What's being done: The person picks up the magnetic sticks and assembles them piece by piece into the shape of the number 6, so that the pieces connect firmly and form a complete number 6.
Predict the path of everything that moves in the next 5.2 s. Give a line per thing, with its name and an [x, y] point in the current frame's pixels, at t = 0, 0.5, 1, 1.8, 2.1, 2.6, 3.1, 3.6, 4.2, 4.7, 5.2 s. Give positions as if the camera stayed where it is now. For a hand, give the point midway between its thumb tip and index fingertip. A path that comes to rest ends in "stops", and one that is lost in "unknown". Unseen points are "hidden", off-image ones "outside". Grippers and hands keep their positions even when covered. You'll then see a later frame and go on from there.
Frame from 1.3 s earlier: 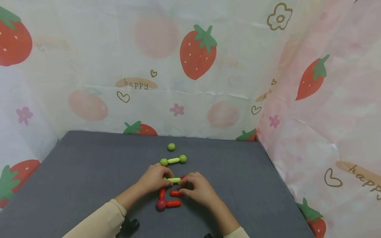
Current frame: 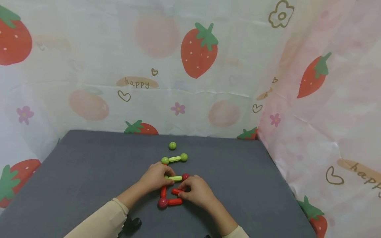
red magnetic stick: [178, 192] [185, 188] [193, 186] [189, 188] stops
left hand: [174, 176] [174, 176] [175, 176] [174, 175] [174, 175] [174, 175] [170, 176] [173, 193] [174, 198] stops
right hand: [177, 187] [184, 183] [191, 183] [188, 183] [187, 184] [186, 184] [186, 184] [186, 184] [185, 184] [185, 155] [173, 141]

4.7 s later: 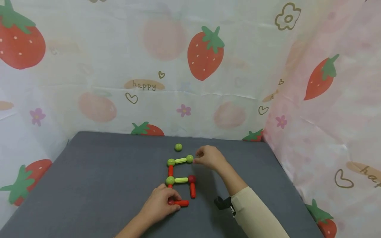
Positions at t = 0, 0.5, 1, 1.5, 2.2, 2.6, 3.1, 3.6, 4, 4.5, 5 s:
green magnetic ball: [179, 147] [179, 147] [178, 147] [178, 147] [183, 148] [187, 157] [191, 172] [196, 184] [197, 195] [196, 202] [194, 203]
right hand: [191, 156] [179, 142] [177, 144] [176, 144] [179, 145] [183, 154] [188, 168] [192, 180] [193, 190] [192, 196] [190, 196]

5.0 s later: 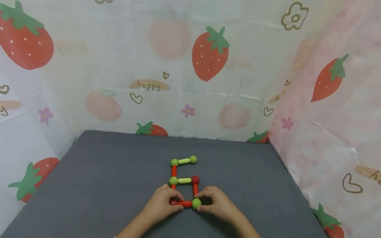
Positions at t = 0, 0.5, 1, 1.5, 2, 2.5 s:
right hand: [193, 197] [194, 190] [193, 187] [192, 188] stops

